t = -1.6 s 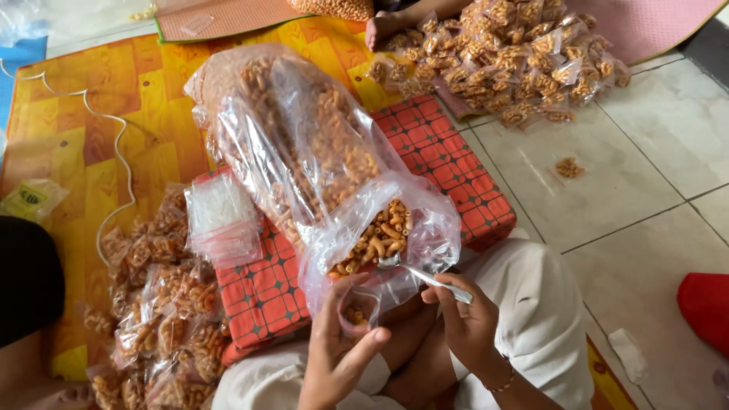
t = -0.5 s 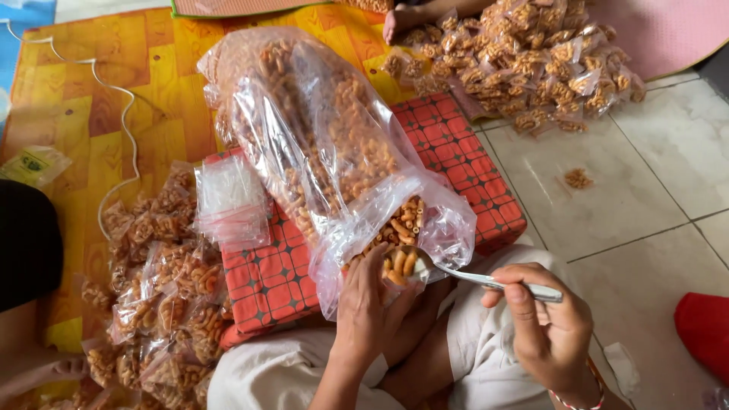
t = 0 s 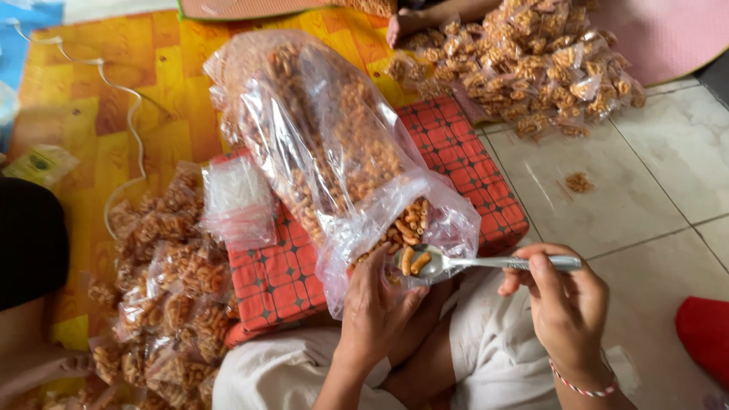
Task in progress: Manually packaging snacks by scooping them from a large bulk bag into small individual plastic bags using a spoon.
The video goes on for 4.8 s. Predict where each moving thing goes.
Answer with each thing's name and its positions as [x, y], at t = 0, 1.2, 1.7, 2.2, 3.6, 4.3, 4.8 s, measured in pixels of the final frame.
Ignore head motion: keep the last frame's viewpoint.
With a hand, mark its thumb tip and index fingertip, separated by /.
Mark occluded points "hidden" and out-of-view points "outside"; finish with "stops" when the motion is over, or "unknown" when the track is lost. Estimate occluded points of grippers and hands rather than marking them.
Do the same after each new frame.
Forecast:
metal spoon: [484, 262] [488, 259] [492, 303] [415, 259] [481, 279] [487, 266] [494, 261]
small clear zip bag: [396, 279] [394, 277] [384, 281] [310, 323] [394, 284] [402, 297] [400, 288]
left hand: [422, 290]/[388, 245] [417, 290]/[382, 245] [409, 291]/[376, 250] [351, 343]/[310, 274] [421, 307]/[402, 247] [409, 298]/[403, 255] [413, 306]/[404, 256]
right hand: [533, 264]/[521, 256] [537, 274]/[528, 261] [535, 343]/[530, 321] [434, 270]/[432, 261] [511, 285]/[502, 279] [537, 263]/[525, 257] [548, 258]/[536, 250]

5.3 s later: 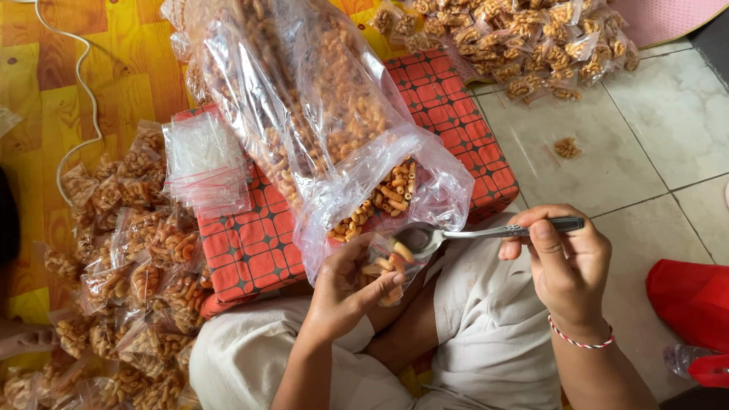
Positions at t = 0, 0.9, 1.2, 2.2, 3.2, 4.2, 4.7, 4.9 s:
metal spoon: [484, 233] [482, 271] [488, 250] [392, 247] stops
small clear zip bag: [385, 271] [377, 280] [382, 278] [394, 266] [386, 248] [405, 272] [356, 286] [190, 242]
left hand: [393, 278]/[385, 239] [394, 281]/[390, 243] [386, 286]/[384, 253] [383, 250]/[380, 238] [373, 244]/[368, 235] [377, 277]/[373, 266] [326, 299]/[323, 299] [159, 256]/[155, 257]
right hand: [537, 229]/[525, 223] [528, 278]/[518, 277] [521, 266]/[522, 254] [388, 241]/[387, 234] [394, 231]/[394, 228] [413, 250]/[415, 249] [404, 263]/[403, 255] [439, 243]/[428, 230]

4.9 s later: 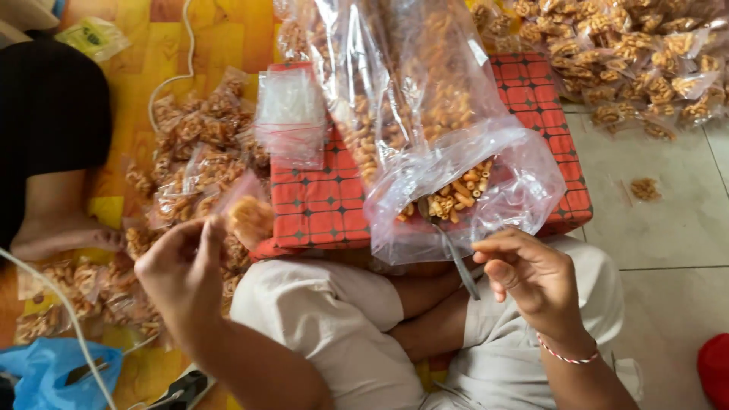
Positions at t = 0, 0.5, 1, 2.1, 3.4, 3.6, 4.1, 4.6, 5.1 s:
metal spoon: [450, 248] [450, 248] [450, 248] [450, 248] [450, 248] [450, 248] [450, 248] [450, 248] [434, 261]
small clear zip bag: hidden hidden hidden hidden [475, 325] [487, 321] [485, 337] [472, 328] [404, 300]
stack of empty clear zip bags: [292, 116] [292, 116] [290, 158] [297, 212] [316, 214] stops
left hand: [218, 221]/[215, 221] [247, 170]/[212, 145] [327, 192]/[298, 163] [310, 218]/[296, 207] [469, 322]/[462, 327] [491, 378]/[482, 325] [491, 352]/[496, 298] [481, 355]/[485, 282] [423, 360]/[416, 266]
right hand: [490, 267]/[479, 250] [515, 282]/[506, 274] [490, 296]/[478, 295] [496, 295]/[486, 291] [475, 332]/[477, 326] [501, 340]/[497, 335] [498, 355]/[479, 331] [468, 347]/[487, 317] [435, 301]/[441, 283]

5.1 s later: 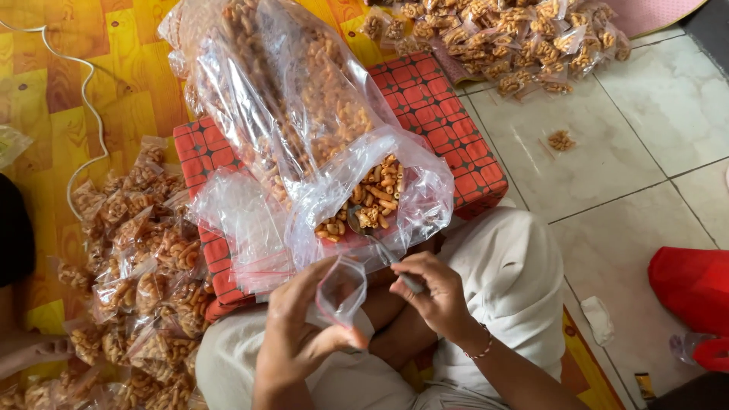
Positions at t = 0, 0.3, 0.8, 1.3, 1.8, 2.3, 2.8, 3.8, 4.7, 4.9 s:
metal spoon: [382, 251] [417, 239] [393, 241] [404, 234] [410, 231] [463, 220] [393, 272] [395, 243] [456, 254] [421, 272]
small clear zip bag: [341, 294] [363, 264] [332, 264] [337, 263] [336, 261] [355, 261] [375, 260] [300, 318] [391, 249] [392, 260]
left hand: [367, 345]/[349, 259] [391, 300]/[358, 242] [364, 300]/[339, 243] [373, 299]/[349, 243] [372, 297]/[344, 237] [381, 270]/[347, 230] [397, 274]/[370, 230] [341, 345]/[281, 267] [405, 263]/[388, 223] [400, 269]/[390, 220]
right hand: [392, 288]/[393, 269] [440, 255]/[436, 243] [422, 262]/[413, 253] [429, 253]/[422, 243] [429, 238]/[424, 229] [514, 223]/[501, 212] [413, 283]/[399, 275] [412, 257]/[412, 244] [496, 261]/[484, 251] [443, 286]/[435, 272]

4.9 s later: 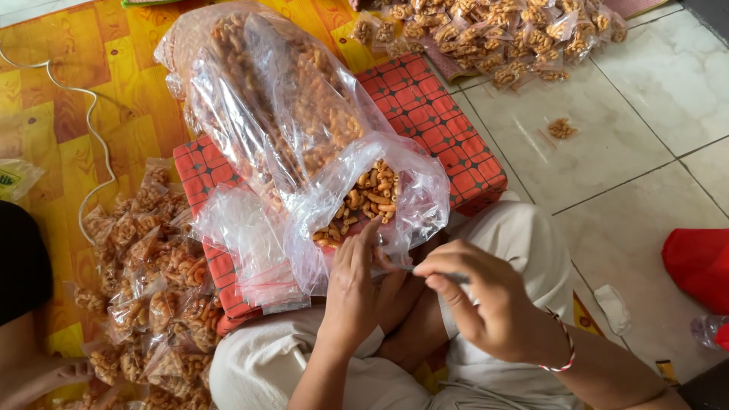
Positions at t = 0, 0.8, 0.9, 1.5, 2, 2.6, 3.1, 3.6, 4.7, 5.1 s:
metal spoon: [412, 270] [410, 256] [410, 254] [408, 246] [420, 238] [457, 218] [401, 259] [465, 233] [444, 226] [467, 218]
small clear zip bag: [385, 260] [279, 326] [263, 324] [320, 294] [343, 277] [369, 248] [376, 256] [336, 272] [351, 284] [375, 263]
left hand: [394, 269]/[379, 221] [325, 336]/[292, 276] [305, 347]/[271, 272] [361, 314]/[326, 255] [380, 295]/[346, 240] [400, 260]/[355, 223] [399, 260]/[369, 221] [372, 292]/[337, 241] [385, 313]/[345, 242] [410, 268]/[367, 218]
right hand: [431, 283]/[421, 270] [386, 232]/[375, 216] [383, 242]/[370, 227] [428, 251]/[427, 244] [448, 246]/[441, 235] [501, 205]/[485, 206] [417, 261]/[402, 258] [500, 242]/[500, 231] [484, 225]/[476, 217] [511, 202]/[496, 204]

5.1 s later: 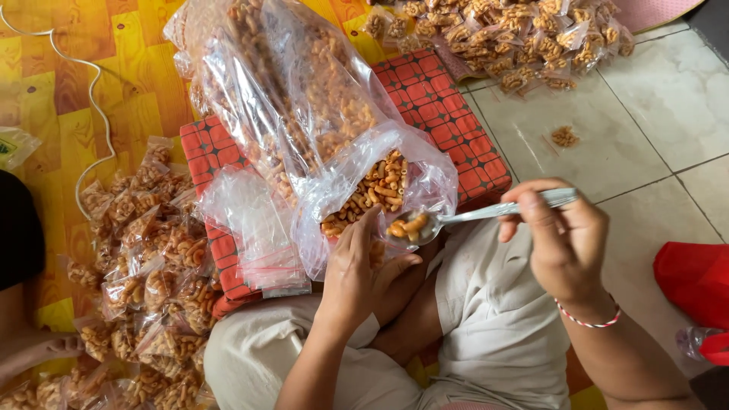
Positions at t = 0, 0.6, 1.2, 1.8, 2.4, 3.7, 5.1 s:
metal spoon: [478, 213] [437, 249] [397, 225] [432, 222] [445, 232] [410, 222] [466, 254]
small clear zip bag: [382, 253] [389, 238] [316, 267] [364, 259] [384, 242] [292, 273] [376, 243]
left hand: [417, 260]/[377, 208] [413, 257]/[377, 205] [356, 293]/[316, 227] [396, 281]/[355, 220] [411, 255]/[373, 202] [327, 300]/[287, 229] [403, 259]/[362, 204]
right hand: [524, 199]/[509, 200] [461, 265]/[450, 255] [412, 240]/[412, 229] [464, 224]/[457, 217] [463, 224]/[453, 228] [433, 230]/[430, 220] [509, 276]/[505, 262]

